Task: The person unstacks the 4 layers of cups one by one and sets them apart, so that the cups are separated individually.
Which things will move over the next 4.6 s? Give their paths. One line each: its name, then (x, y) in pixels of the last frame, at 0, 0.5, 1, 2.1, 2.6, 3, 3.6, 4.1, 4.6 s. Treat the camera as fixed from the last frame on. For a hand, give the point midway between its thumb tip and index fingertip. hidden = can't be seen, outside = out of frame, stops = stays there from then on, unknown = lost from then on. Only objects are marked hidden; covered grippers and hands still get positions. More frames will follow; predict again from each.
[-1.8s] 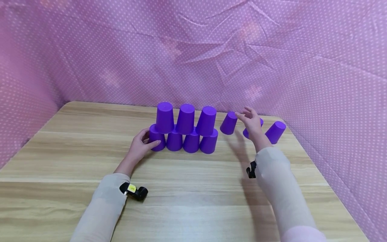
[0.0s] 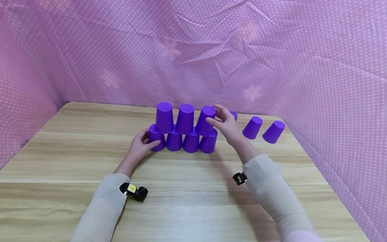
purple plastic cup: (206, 121) (205, 121) (204, 122) (227, 137) (243, 141) (255, 143) (280, 146) (291, 145) (295, 145)
right hand: (208, 112) (206, 113) (203, 114) (226, 128) (242, 134) (254, 136) (280, 138) (292, 136) (296, 135)

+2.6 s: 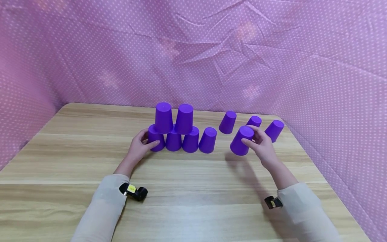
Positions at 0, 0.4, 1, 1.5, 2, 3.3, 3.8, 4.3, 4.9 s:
purple plastic cup: (242, 141) (254, 142) (279, 145) (290, 144) (294, 144) (294, 140) stops
right hand: (241, 133) (253, 135) (278, 137) (291, 135) (295, 134) (296, 133) (299, 135) (297, 141) (296, 142)

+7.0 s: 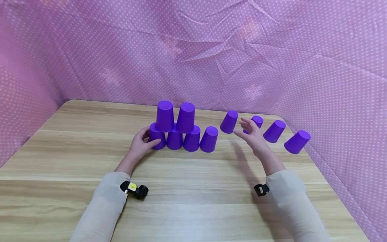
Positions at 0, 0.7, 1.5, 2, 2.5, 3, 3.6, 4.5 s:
purple plastic cup: (186, 118) (186, 118) (186, 118) (186, 118) (187, 119) (195, 120) (212, 127) (256, 136)
right hand: (235, 125) (211, 117) (190, 111) (185, 111) (185, 111) (194, 114) (212, 121) (257, 130)

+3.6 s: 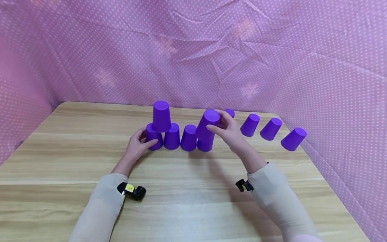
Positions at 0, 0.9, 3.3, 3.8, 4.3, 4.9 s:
purple plastic cup: (208, 126) (251, 135) hidden (316, 162) stops
right hand: (207, 119) (252, 128) unknown

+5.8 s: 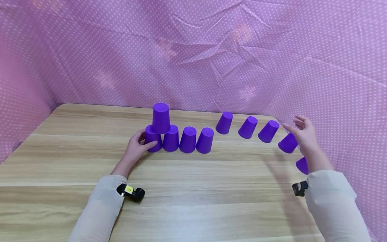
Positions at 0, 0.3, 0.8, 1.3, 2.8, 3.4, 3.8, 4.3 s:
right hand: (288, 119) (274, 116) (249, 115) (226, 114) (175, 110) (162, 108) (158, 110) (157, 112)

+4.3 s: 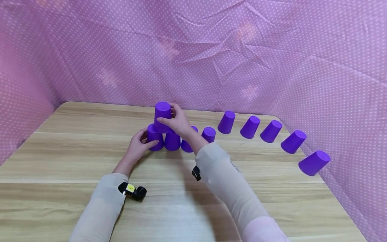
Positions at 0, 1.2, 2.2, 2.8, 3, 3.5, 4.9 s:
purple plastic cup: (163, 118) (179, 126) (204, 146) (224, 152) (231, 153) (249, 151) (280, 149)
right hand: (160, 111) (176, 120) (202, 141) (223, 147) (231, 147) (249, 145) (280, 143)

